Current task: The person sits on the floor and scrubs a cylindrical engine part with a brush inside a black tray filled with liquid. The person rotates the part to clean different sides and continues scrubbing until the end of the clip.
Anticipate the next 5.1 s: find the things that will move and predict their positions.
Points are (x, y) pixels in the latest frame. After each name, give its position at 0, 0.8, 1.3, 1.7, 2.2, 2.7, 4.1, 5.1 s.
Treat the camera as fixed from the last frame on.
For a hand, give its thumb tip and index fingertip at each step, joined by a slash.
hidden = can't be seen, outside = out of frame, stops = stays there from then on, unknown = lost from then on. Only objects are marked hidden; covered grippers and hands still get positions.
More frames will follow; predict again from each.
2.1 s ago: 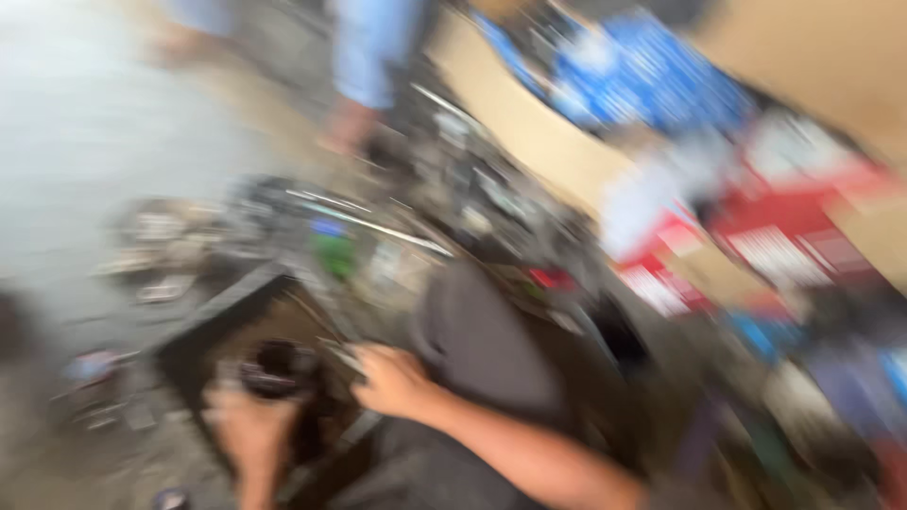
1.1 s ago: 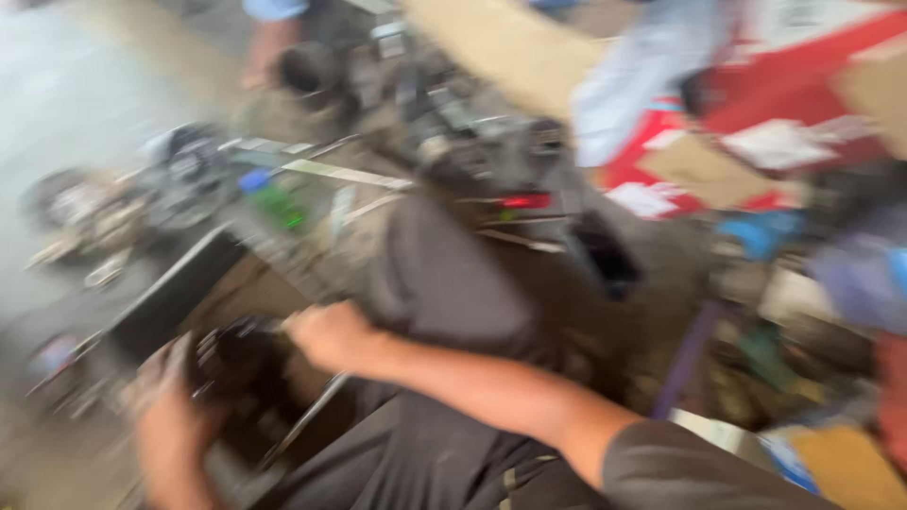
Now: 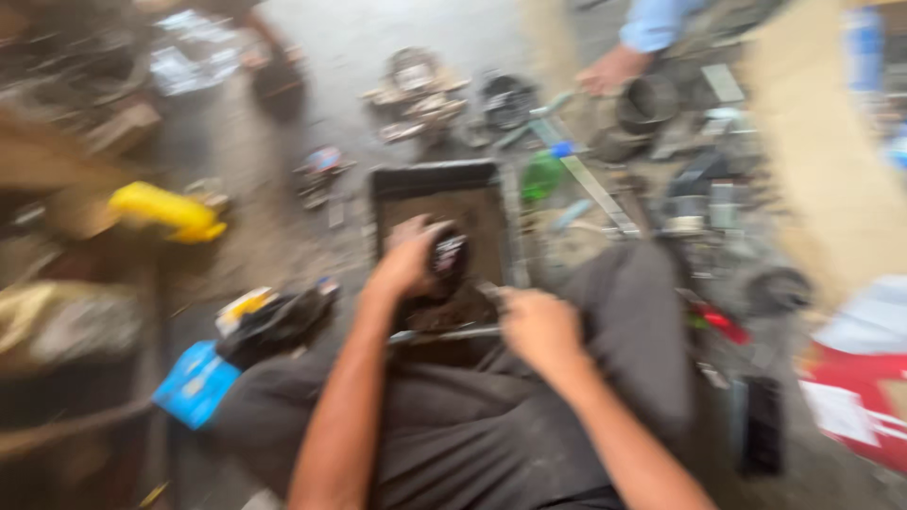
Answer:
dark cylindrical engine part: (444, 259) (452, 268) (452, 268) (460, 256) (457, 248) (438, 227) (432, 219) (435, 230)
small scrubbing brush: (492, 293) (472, 299) (478, 296) (477, 291) (482, 283) (502, 279) (481, 284) (451, 260)
left hand: (431, 301)/(447, 226) (438, 304)/(460, 238) (439, 306)/(457, 237) (448, 293)/(465, 227) (458, 290)/(448, 236) (430, 251)/(420, 204) (449, 235)/(405, 177) (438, 219)/(396, 170)
right hand: (504, 315)/(499, 299) (482, 310)/(480, 306) (485, 305)/(481, 304) (478, 296)/(478, 288) (479, 290)/(481, 281) (497, 297)/(506, 282) (480, 287)/(478, 272) (450, 262)/(447, 248)

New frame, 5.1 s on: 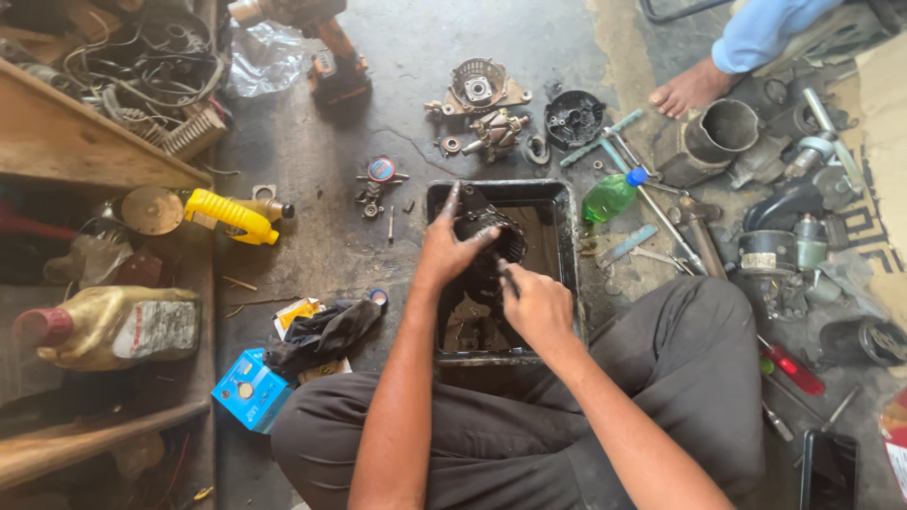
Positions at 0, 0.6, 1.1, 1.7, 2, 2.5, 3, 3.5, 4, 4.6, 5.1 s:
small scrubbing brush: (507, 276) (540, 271) (517, 297) (523, 310) (536, 293) (516, 284) (503, 265) (504, 265) (506, 267) (582, 305) (534, 300)
left hand: (496, 233)/(454, 179) (505, 239)/(467, 180) (496, 230)/(449, 179) (507, 253)/(463, 186) (506, 250)/(461, 193) (497, 237)/(459, 190) (489, 235)/(461, 192) (492, 234)/(471, 191) (502, 233)/(485, 195) (510, 243)/(498, 203) (496, 256)/(484, 221)
right hand: (506, 279)/(503, 264) (543, 291)/(546, 273) (523, 311)/(513, 289) (535, 310)/(528, 300) (540, 299)/(538, 278) (507, 284)/(504, 271) (509, 278)/(499, 264) (515, 280)/(503, 260) (519, 277)/(510, 261) (589, 315)/(596, 296) (542, 315)/(543, 300)

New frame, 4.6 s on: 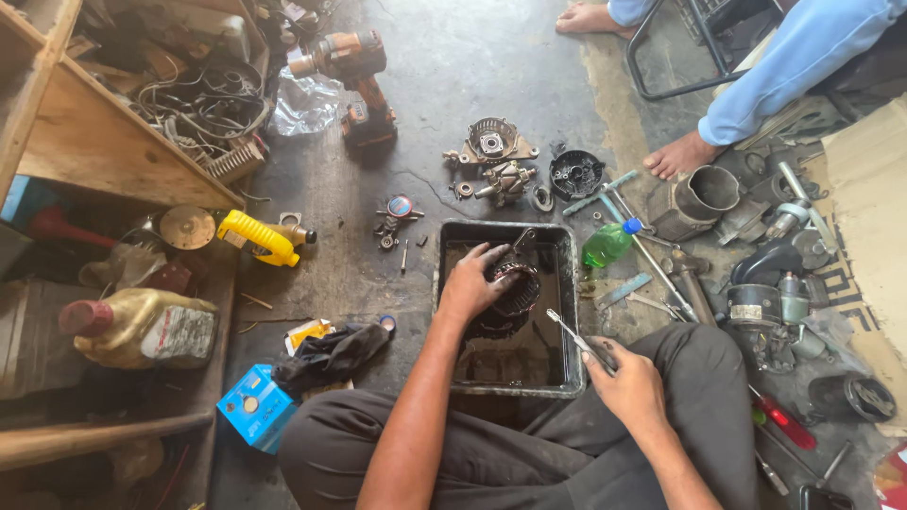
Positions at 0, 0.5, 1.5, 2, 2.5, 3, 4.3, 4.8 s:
dark cylindrical engine part: (512, 283) (492, 291) (499, 288) (499, 286) (501, 288) (500, 293) (500, 279) (504, 277)
small scrubbing brush: (581, 341) (536, 337) (510, 318) (510, 310) (513, 303) (559, 342) (532, 283) (534, 315)
left hand: (515, 282)/(505, 246) (502, 293)/(492, 261) (509, 287)/(493, 258) (511, 288)/(497, 261) (512, 291)/(499, 262) (506, 276)/(497, 254) (516, 310)/(480, 248) (511, 311)/(488, 246)
right hand: (587, 351)/(593, 334) (543, 350)/(545, 337) (505, 317)/(505, 302) (518, 317)/(514, 311) (521, 320)/(514, 306) (563, 350)/(567, 334) (535, 286)/(533, 280) (530, 259)/(533, 259)

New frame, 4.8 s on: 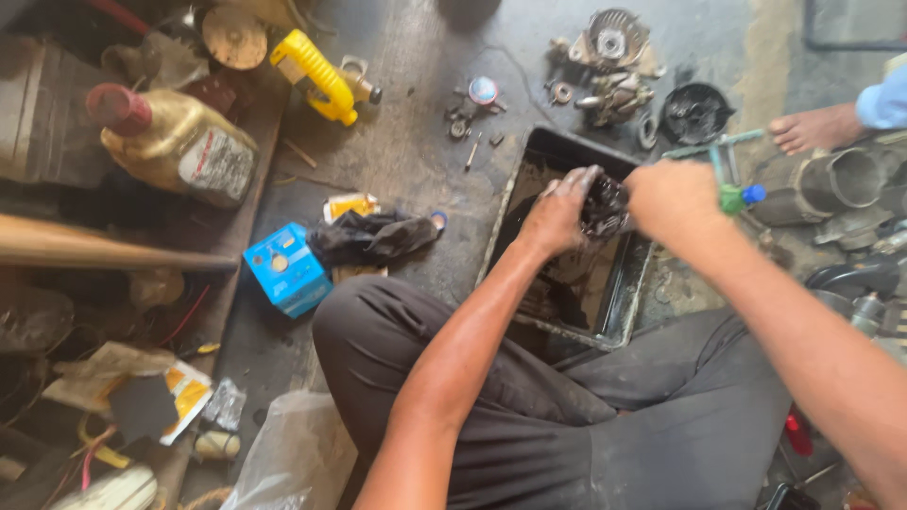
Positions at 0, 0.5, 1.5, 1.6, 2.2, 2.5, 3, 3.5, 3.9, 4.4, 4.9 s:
dark cylindrical engine part: (601, 205) (595, 200) (603, 235) (602, 229) (601, 229) (601, 231) (613, 244) (596, 218) (604, 229) (602, 211) (600, 210)
small scrubbing brush: (627, 258) (613, 289) (623, 262) (625, 252) (620, 251) (617, 254) (624, 275) (606, 274) (596, 290) (605, 258) (595, 268)
left hand: (593, 244)/(599, 165) (593, 239)/(596, 161) (597, 263)/(612, 191) (596, 267)/(613, 195) (595, 265)/(613, 195) (596, 263)/(610, 192) (586, 260)/(625, 211) (582, 250)/(607, 181) (574, 241)/(624, 198) (582, 238)/(626, 184) (574, 248)/(618, 190)
right hand: (647, 195)/(647, 197) (615, 294)/(623, 280) (622, 261)/(624, 248) (626, 260)/(628, 249) (620, 262)/(621, 251) (622, 264)/(624, 263) (629, 275)/(634, 275) (621, 288)/(626, 274) (600, 298)/(601, 289) (606, 269)/(606, 258) (601, 278)/(600, 255)

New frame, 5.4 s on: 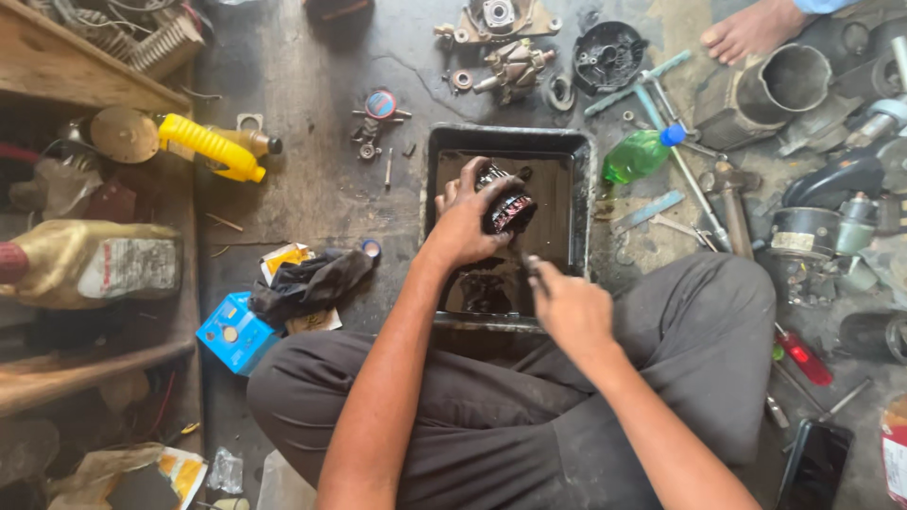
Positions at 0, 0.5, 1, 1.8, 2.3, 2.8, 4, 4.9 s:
small scrubbing brush: (531, 269) (509, 288) (533, 240) (523, 264) (548, 283) (533, 287) (533, 251) (522, 258)
right hand: (538, 284)/(538, 266) (523, 299)/(519, 280) (530, 257)/(528, 244) (523, 274)/(521, 253) (541, 284)/(539, 264) (534, 294)/(530, 273) (545, 282)/(533, 252) (527, 278)/(527, 260)

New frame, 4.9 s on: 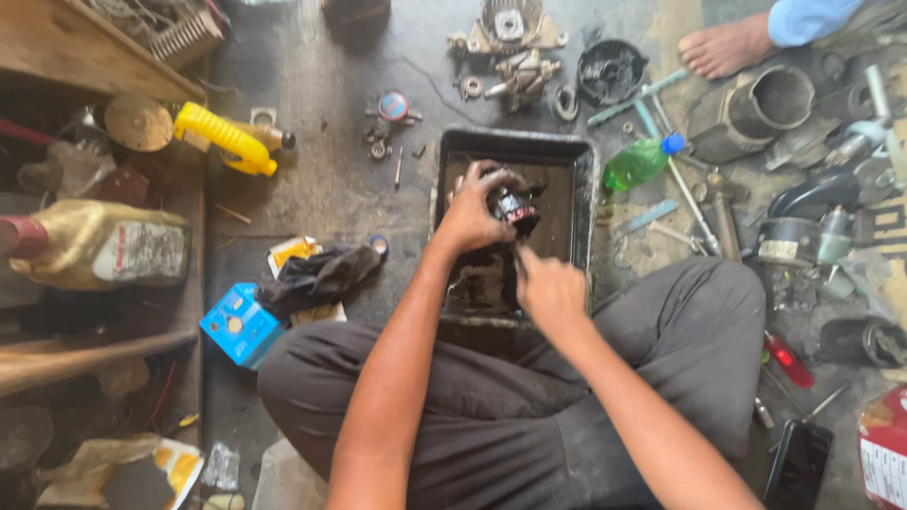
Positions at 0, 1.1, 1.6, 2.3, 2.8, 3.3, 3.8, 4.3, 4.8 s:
small scrubbing brush: (519, 256) (566, 299) (572, 309) (572, 309) (572, 309) (572, 309) (572, 309) (559, 292) (537, 262)
left hand: (516, 239)/(522, 187) (515, 237)/(521, 187) (514, 238)/(521, 187) (509, 235)/(514, 187) (510, 236)/(516, 186) (512, 235)/(520, 183) (536, 223)/(523, 185) (537, 225)/(526, 186) (522, 228)/(517, 184)
right hand: (525, 275)/(525, 257) (587, 305)/(601, 281) (874, 304)/(823, 274) outside outside outside (594, 316)/(611, 290) (587, 310)/(596, 302) (543, 276)/(542, 264)

